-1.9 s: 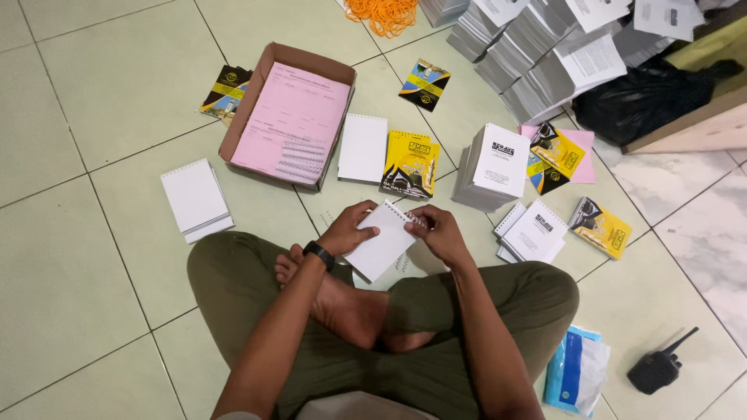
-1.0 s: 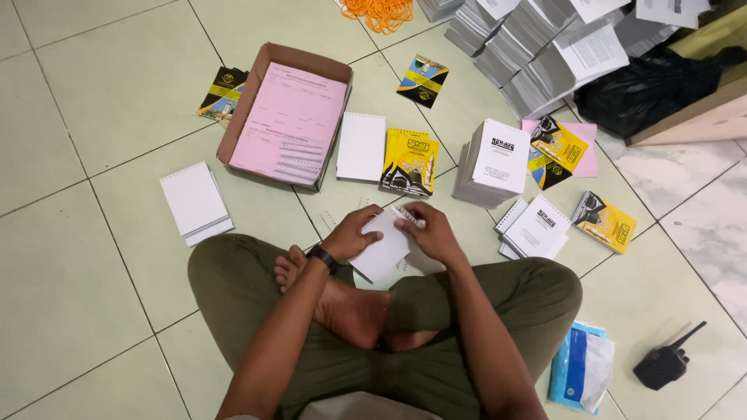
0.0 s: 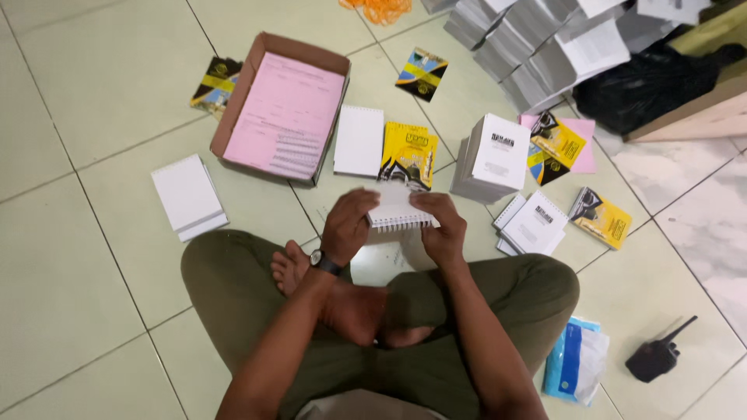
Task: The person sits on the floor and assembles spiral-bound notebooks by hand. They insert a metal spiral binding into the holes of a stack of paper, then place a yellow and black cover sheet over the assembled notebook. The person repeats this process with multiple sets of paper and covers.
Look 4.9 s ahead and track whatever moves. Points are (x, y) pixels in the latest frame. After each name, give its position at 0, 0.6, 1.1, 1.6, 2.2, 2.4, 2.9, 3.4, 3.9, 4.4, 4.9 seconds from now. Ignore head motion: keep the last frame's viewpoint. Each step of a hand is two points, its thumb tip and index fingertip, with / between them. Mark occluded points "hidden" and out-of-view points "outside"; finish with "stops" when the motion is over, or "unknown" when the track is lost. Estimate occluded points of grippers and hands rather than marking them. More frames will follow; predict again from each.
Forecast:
white spiral-bound notebook: (400, 209) (390, 201) (400, 199) (259, 176) (190, 202) (188, 199) (189, 202) (187, 195) (186, 194) (193, 195) (193, 195)
pile of white spiral notebooks: (189, 196) (189, 196) (189, 196) (189, 196) (189, 196) (189, 196) (192, 182) (192, 178) hidden hidden hidden
left hand: (367, 207)/(381, 202) (367, 199)/(378, 198) (368, 202)/(372, 196) (241, 180)/(219, 164) (185, 199)/(163, 206) (176, 200)/(161, 196) (174, 210)/(147, 185) (175, 202)/(165, 184) (188, 206)/(171, 202) (297, 185)/(291, 159) (481, 196)/(497, 176)
right hand: (414, 209)/(410, 204) (414, 211)/(411, 206) (403, 203)/(413, 187) (276, 197)/(284, 164) (204, 218)/(221, 191) (203, 211)/(217, 181) (207, 205)/(210, 183) (208, 197)/(205, 174) (203, 202)/(217, 192) (391, 188)/(392, 170) (529, 218)/(562, 222)

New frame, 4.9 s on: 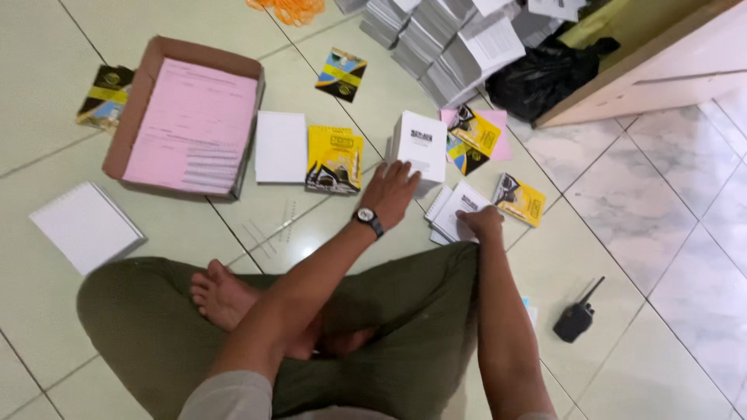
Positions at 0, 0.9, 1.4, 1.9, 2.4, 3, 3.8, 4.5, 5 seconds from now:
stack of punched white notebook pages: (462, 211) (439, 224) (338, 198) (339, 201) (337, 200) (253, 196) (269, 200) (264, 205) (268, 226)
yellow and black front cover: (334, 160) (334, 160) (334, 160) (334, 160) (334, 160) (334, 160) (326, 162) (320, 166) (256, 187)
left hand: (404, 196)/(416, 176) (400, 229)/(397, 193) (320, 207)/(311, 193) (323, 209)/(313, 195) (324, 206)/(313, 187) (245, 200)/(228, 188) (263, 201)/(255, 194) (263, 206)/(257, 196) (234, 193)/(226, 184)
right hand: (456, 210)/(486, 210) (422, 235)/(456, 221) (352, 208)/(356, 192) (355, 211)/(356, 204) (347, 213)/(349, 206) (330, 202)/(330, 167) (327, 186)/(329, 182) (329, 176)/(323, 170) (276, 212)/(265, 196)

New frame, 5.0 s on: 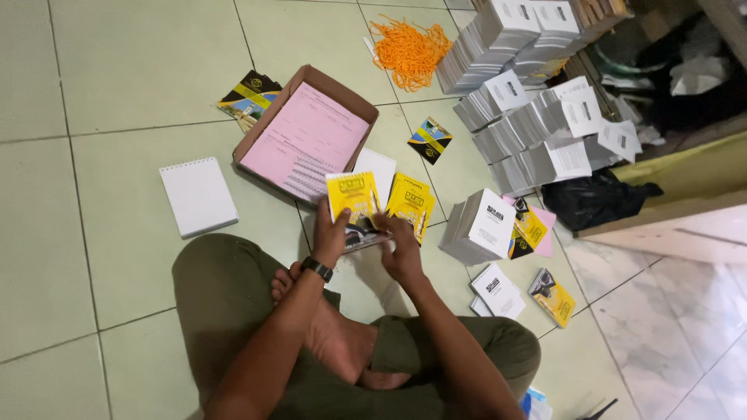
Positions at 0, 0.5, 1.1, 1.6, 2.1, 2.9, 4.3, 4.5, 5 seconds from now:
stack of punched white notebook pages: (364, 244) hidden hidden hidden (424, 244) (416, 249) stops
yellow and black front cover: (356, 208) (350, 196) (326, 192) (351, 210) hidden hidden hidden hidden hidden
back cover sheet with white reverse: (411, 204) (411, 204) (398, 180) (378, 223) (422, 243) (413, 250) stops
left hand: (346, 206)/(338, 197) (339, 199)/(329, 186) (321, 198)/(305, 191) (368, 213)/(359, 211) (407, 244)/(404, 224) (402, 250)/(397, 238) stops
right hand: (379, 234)/(377, 219) (355, 219)/(368, 208) (397, 190)/(397, 184) (374, 262)/(371, 245) (425, 256)/(436, 243) (422, 259)/(424, 254) (426, 261)/(431, 250) stops

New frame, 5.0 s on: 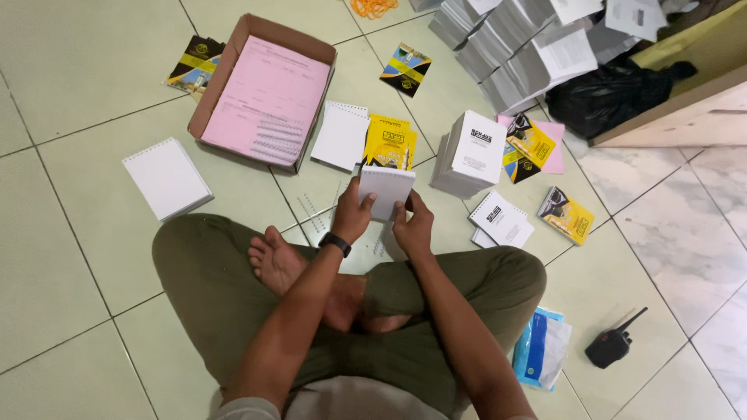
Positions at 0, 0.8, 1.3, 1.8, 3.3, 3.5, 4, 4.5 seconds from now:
stack of punched white notebook pages: (384, 191) (391, 187) (378, 194) (335, 170) (356, 214) (371, 235) (385, 269) (390, 278)
back cover sheet with white reverse: (384, 191) (391, 187) (378, 194) (335, 170) (356, 214) (371, 235) (385, 269) (390, 278)
metal spiral binding: hidden hidden hidden (397, 202) (427, 199) (429, 202) (399, 223) (408, 235)
left hand: (375, 194)/(368, 180) (380, 194)/(375, 186) (372, 191)/(364, 182) (330, 174)/(314, 170) (348, 212)/(338, 201) (363, 229)/(357, 216) (383, 257)/(371, 233) (379, 267)/(375, 241)
right hand: (401, 202)/(404, 186) (404, 197)/(407, 187) (395, 199)/(399, 193) (388, 206)/(399, 196) (418, 206)/(426, 196) (418, 208)/(422, 189) (397, 232)/(399, 214) (404, 245)/(411, 228)

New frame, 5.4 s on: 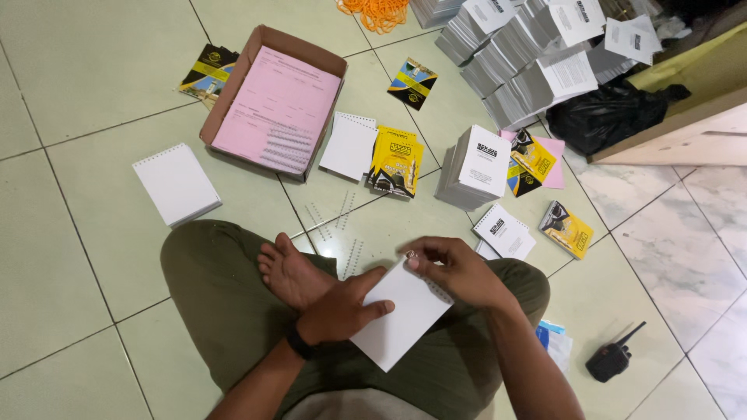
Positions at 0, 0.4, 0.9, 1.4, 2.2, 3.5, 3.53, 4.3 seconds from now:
metal spiral binding: (430, 278) (430, 276) (425, 260) (419, 255) (422, 261) (424, 268) stops
left hand: (392, 298)/(398, 277) (390, 300)/(396, 279) (393, 302)/(392, 278) (387, 295)/(388, 264) (388, 298)/(382, 290) (387, 296)/(370, 296) (387, 297)/(374, 294) (388, 297)/(377, 294)
right hand: (406, 262)/(398, 255) (407, 262)/(408, 263) (411, 263)/(420, 264) (408, 265)/(413, 258) (415, 270)/(431, 273) (425, 286)/(440, 285) (428, 287)/(441, 287) (437, 282)/(453, 286)

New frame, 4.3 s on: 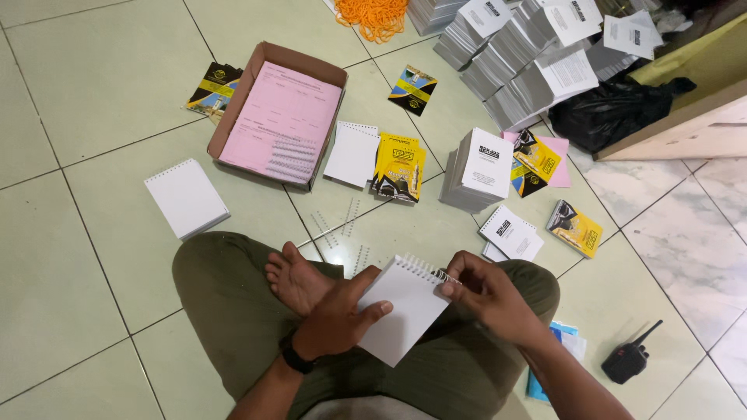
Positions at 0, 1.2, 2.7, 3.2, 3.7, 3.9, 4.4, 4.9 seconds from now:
stack of punched white notebook pages: (402, 312) (406, 316) (408, 321) (410, 331) (392, 311) (383, 307) (282, 211) (175, 199)
back cover sheet with white reverse: (402, 312) (406, 316) (408, 321) (410, 331) (392, 311) (383, 307) (282, 211) (175, 199)
metal spiral binding: (427, 271) (431, 281) (440, 297) (438, 298) (416, 278) (407, 275) (267, 167) (157, 172)
left hand: (390, 301)/(380, 299) (398, 310)/(397, 294) (392, 320)/(399, 300) (397, 327)/(402, 305) (383, 305)/(386, 283) (370, 303)/(368, 290) (275, 212)/(262, 203) (183, 209)/(136, 206)
right hand: (439, 285)/(455, 289) (423, 288)/(442, 286) (434, 329)/(461, 311) (419, 304)/(437, 302) (412, 287)/(423, 288) (404, 292)/(414, 289) (294, 223)/(295, 185) (186, 204)/(215, 179)

